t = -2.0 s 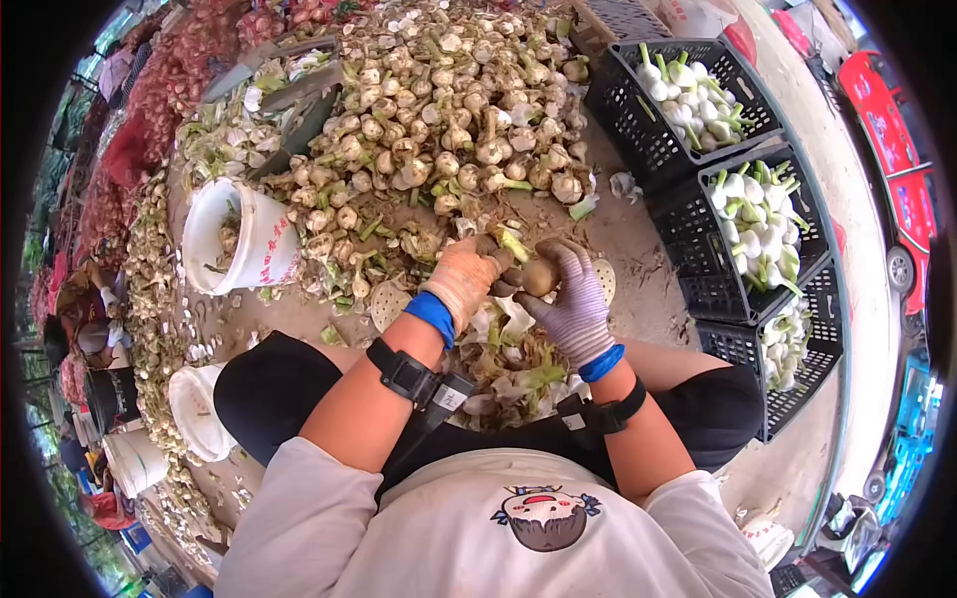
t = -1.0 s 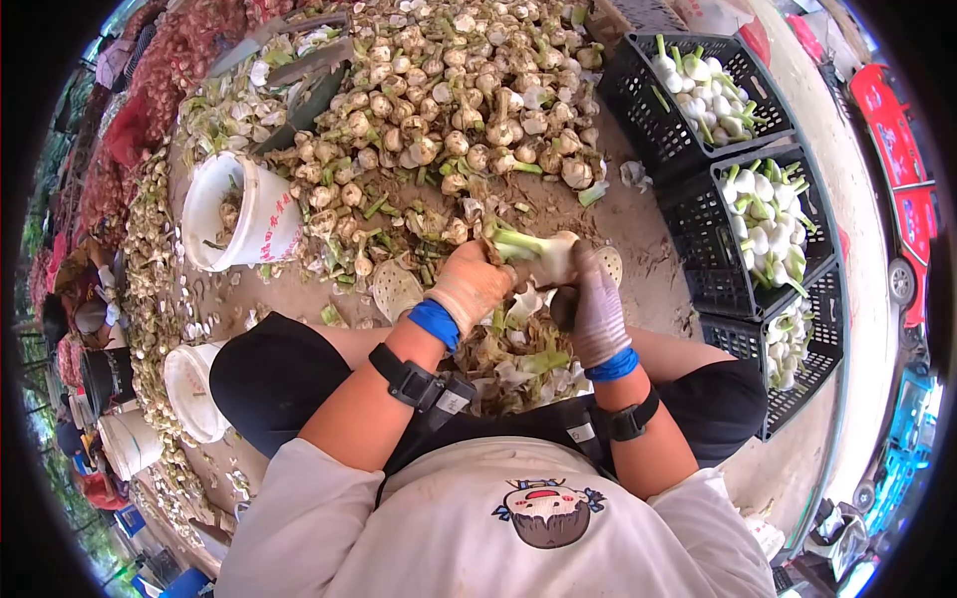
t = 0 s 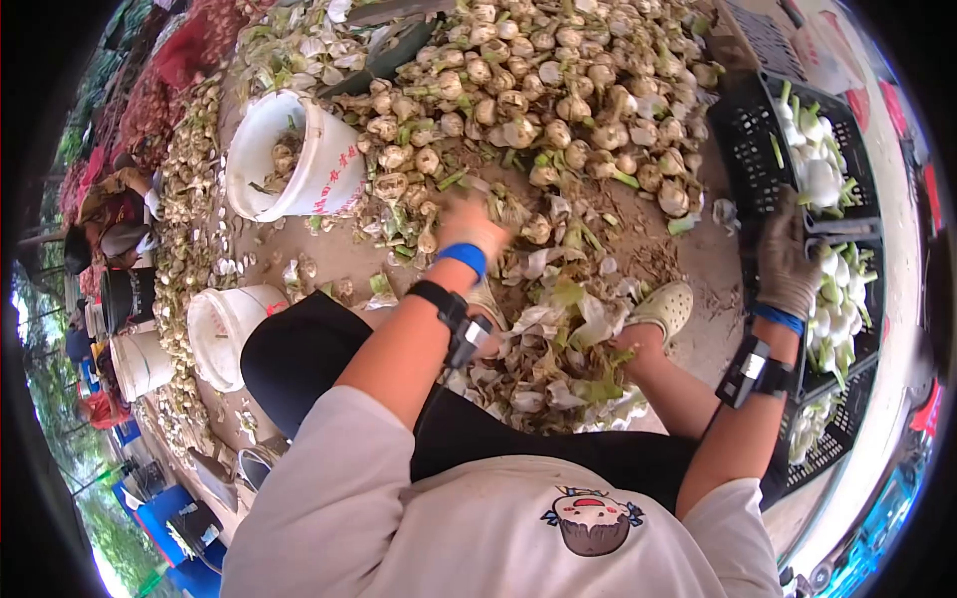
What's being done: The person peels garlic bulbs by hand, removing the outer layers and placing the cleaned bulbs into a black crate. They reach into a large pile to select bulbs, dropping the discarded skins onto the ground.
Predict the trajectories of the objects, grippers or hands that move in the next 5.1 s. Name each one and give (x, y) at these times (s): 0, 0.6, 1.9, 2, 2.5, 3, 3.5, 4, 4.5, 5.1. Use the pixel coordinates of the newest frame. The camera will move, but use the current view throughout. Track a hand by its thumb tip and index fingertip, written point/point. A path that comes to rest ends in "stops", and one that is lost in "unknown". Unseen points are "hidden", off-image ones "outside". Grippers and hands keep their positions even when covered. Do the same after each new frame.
large garlic bulb with long stem: hidden (595, 225) (649, 340) (650, 342) (648, 342) (653, 333) (711, 211) hidden hidden hidden
garlic bulb with green stem: hidden hidden hidden hidden hidden hidden hidden (474, 207) (632, 310) (662, 392)
left hand: (502, 232)/(475, 204) (536, 268)/(555, 229) (583, 321)/(596, 305) (588, 246)/(584, 235) (573, 241)/(586, 240) (554, 253)/(565, 222) (569, 329)/(559, 310) (478, 207)/(475, 201) (628, 288)/(612, 280) (660, 375)/(641, 347)
right hand: (785, 221)/(769, 203) (572, 248)/(624, 198) (685, 307)/(646, 303) (682, 309)/(640, 304) (668, 358)/(650, 302) (680, 341)/(657, 296) (745, 213)/(723, 191) (610, 213)/(606, 202) (627, 334)/(658, 290) (651, 421)/(689, 378)

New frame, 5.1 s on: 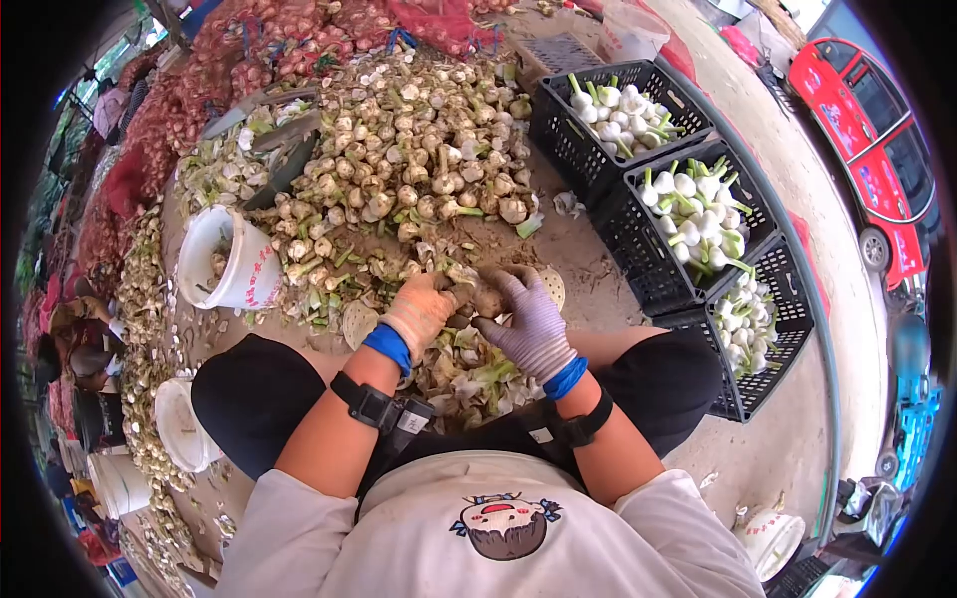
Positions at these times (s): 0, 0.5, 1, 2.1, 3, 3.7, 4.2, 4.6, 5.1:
garlic bulb with green stem: (486, 299) (508, 337) (470, 308) hidden hidden hidden hidden hidden hidden
heap of garlic skins: (471, 381) (471, 381) (471, 381) (471, 381) (402, 385) (440, 405) (290, 444) (324, 469) (313, 466)
left hand: (473, 284)/(465, 283) (504, 345)/(510, 321) (429, 299)/(435, 280) (410, 274)/(414, 255) (253, 236)/(261, 239) (326, 291)/(327, 296) (340, 350)/(343, 345) (381, 523)/(383, 519) (256, 435)/(255, 423)
right hand: (486, 322)/(491, 272) (539, 283)/(517, 280) (493, 273)/(461, 293) (520, 268)/(532, 268) (362, 284)/(369, 273) (443, 340)/(456, 323) (444, 350)/(449, 353) (471, 373)/(479, 370) (433, 279)/(448, 277)

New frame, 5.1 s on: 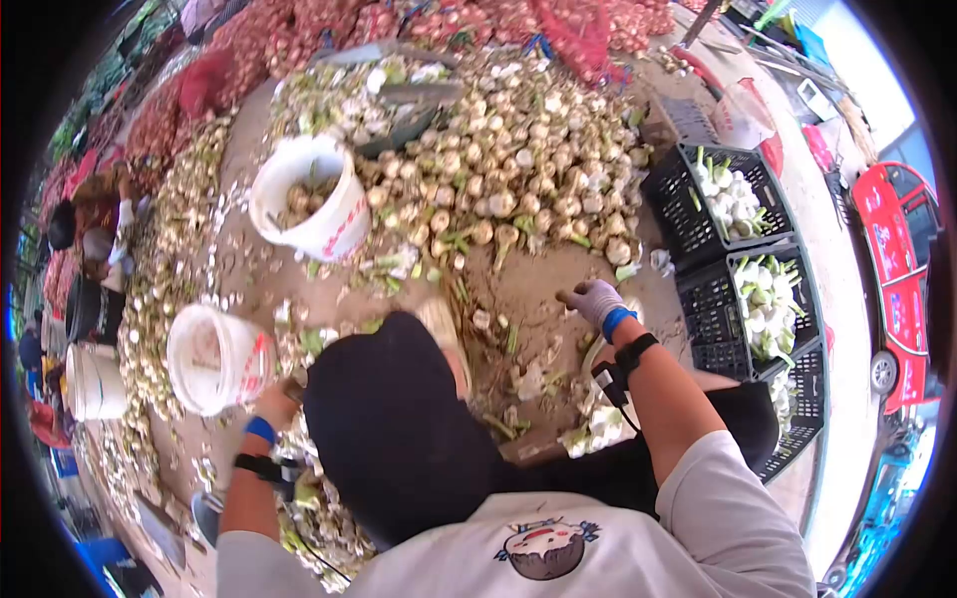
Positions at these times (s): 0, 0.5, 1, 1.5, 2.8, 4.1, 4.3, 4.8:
garlic bulb with short stem: hidden hidden hidden hidden (681, 311) (651, 337) (643, 336) hidden
left hand: (304, 401)/(304, 387) (446, 113)/(441, 100) (453, 144)/(428, 140) (485, 199)/(474, 184) (667, 310)/(664, 296) (632, 300)/(641, 309) (604, 411)/(606, 403) (544, 371)/(554, 355)
right hand: (564, 298)/(571, 299) (533, 143)/(549, 139) (498, 110)/(510, 103) (539, 169)/(523, 154) (705, 310)/(680, 301) (655, 320)/(637, 317) (657, 317)/(640, 313) (662, 305)/(643, 307)

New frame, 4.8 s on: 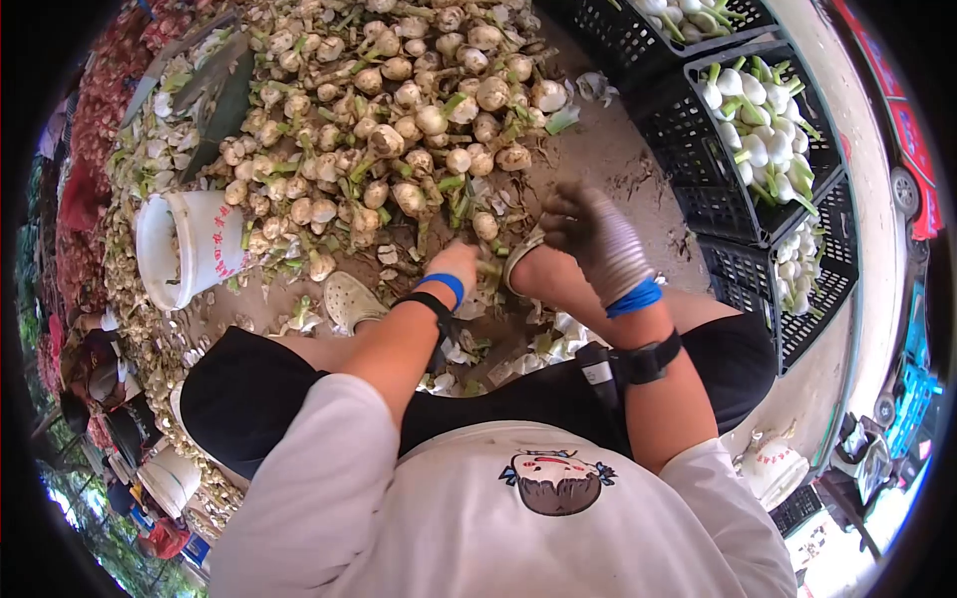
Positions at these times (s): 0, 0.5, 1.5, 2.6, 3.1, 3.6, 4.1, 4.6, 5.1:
garlic bulb with green stem: hidden (504, 238) (567, 239) hidden hidden hidden hidden hidden hidden
garlic bulb with thick green stem: hidden hidden hidden (498, 246) (526, 240) (534, 245) (561, 234) (634, 64) hidden
garlic bulb with green stem: hidden hidden hidden hidden hidden hidden hidden (392, 148) (493, 199)
left hand: (477, 285)/(486, 259) (493, 228)/(469, 217) (490, 232)/(504, 217) (490, 224)/(472, 220) (491, 231)/(485, 224) (510, 263)/(507, 232) (497, 243)/(502, 228) (430, 205)/(405, 176) (468, 193)/(455, 170)
right hand: (577, 187)/(556, 189) (499, 266)/(515, 205) (582, 197)/(549, 201) (491, 272)/(509, 208) (532, 251)/(520, 203) (563, 207)/(547, 198) (573, 205)/(544, 206) (672, 110)/(621, 99) (507, 219)/(527, 171)

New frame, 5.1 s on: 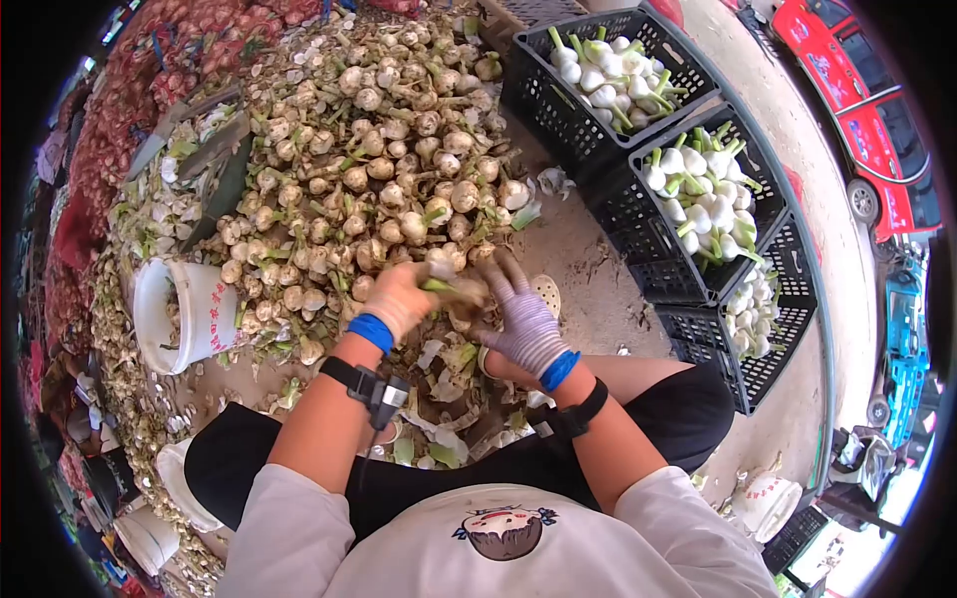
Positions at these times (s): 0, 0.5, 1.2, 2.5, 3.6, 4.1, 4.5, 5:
garlic bulb with green stem: (468, 296) (499, 324) (522, 326) hidden hidden hidden hidden hidden
garlic bulb with thin stem: hidden hidden hidden (447, 312) (495, 324) hidden hidden hidden
left hand: (447, 290)/(435, 270) (470, 315)/(464, 296) (449, 304)/(448, 291) (423, 334)/(430, 310) (454, 323)/(456, 308) (393, 357)/(393, 326) (452, 338)/(455, 329) (460, 328)/(451, 310)
right hand: (480, 313)/(495, 271) (500, 331)/(505, 282) (546, 288)/(512, 311) (441, 336)/(449, 289) (512, 296)/(487, 303) (571, 217)/(539, 222) (453, 329)/(469, 294) (483, 329)/(487, 293)

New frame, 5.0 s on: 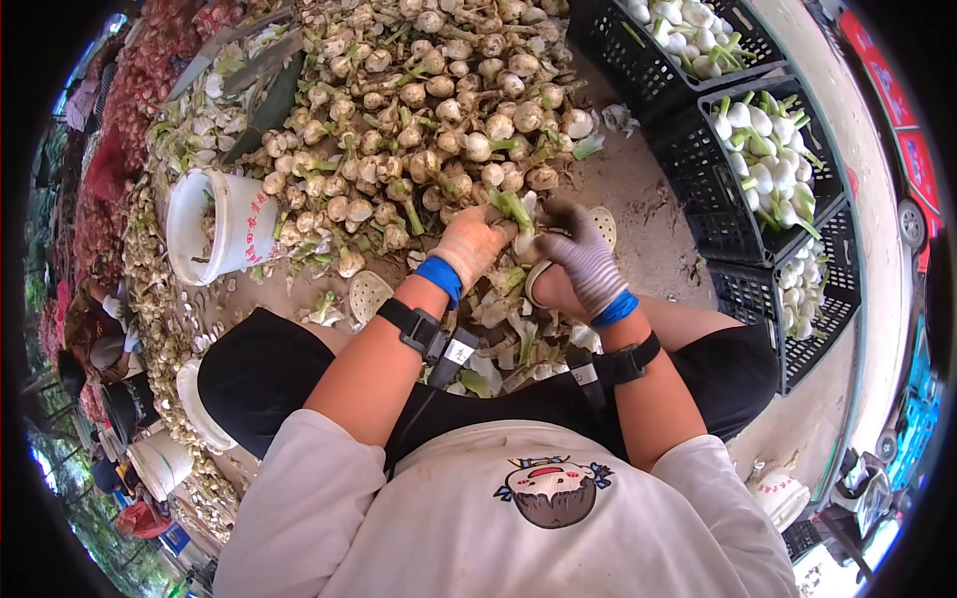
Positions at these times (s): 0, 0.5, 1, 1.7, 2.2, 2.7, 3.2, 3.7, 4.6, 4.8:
garlic bulb with green stem: (529, 244) (543, 235) (547, 246) (578, 219) hidden hidden hidden hidden hidden hidden
small garlic bulb: (510, 238) (510, 238) (510, 238) (510, 238) (518, 222) (549, 233) (550, 232) (549, 233) (564, 233) (581, 232)
left hand: (516, 238)/(507, 221) (512, 234)/(502, 219) (531, 256)/(530, 236) (480, 278)/(471, 257) (524, 246)/(520, 226) (526, 235)/(528, 207) (535, 217)/(516, 210) (527, 225)/(517, 223) (515, 230)/(521, 214) (539, 285)/(546, 259)
right hand: (543, 237)/(548, 204) (564, 204)/(534, 230) (564, 205)/(543, 215) (606, 196)/(575, 185) (630, 200)/(612, 197) (542, 249)/(561, 203) (554, 244)/(554, 212) (548, 248)/(552, 207) (594, 198)/(563, 215) (594, 204)/(569, 208)

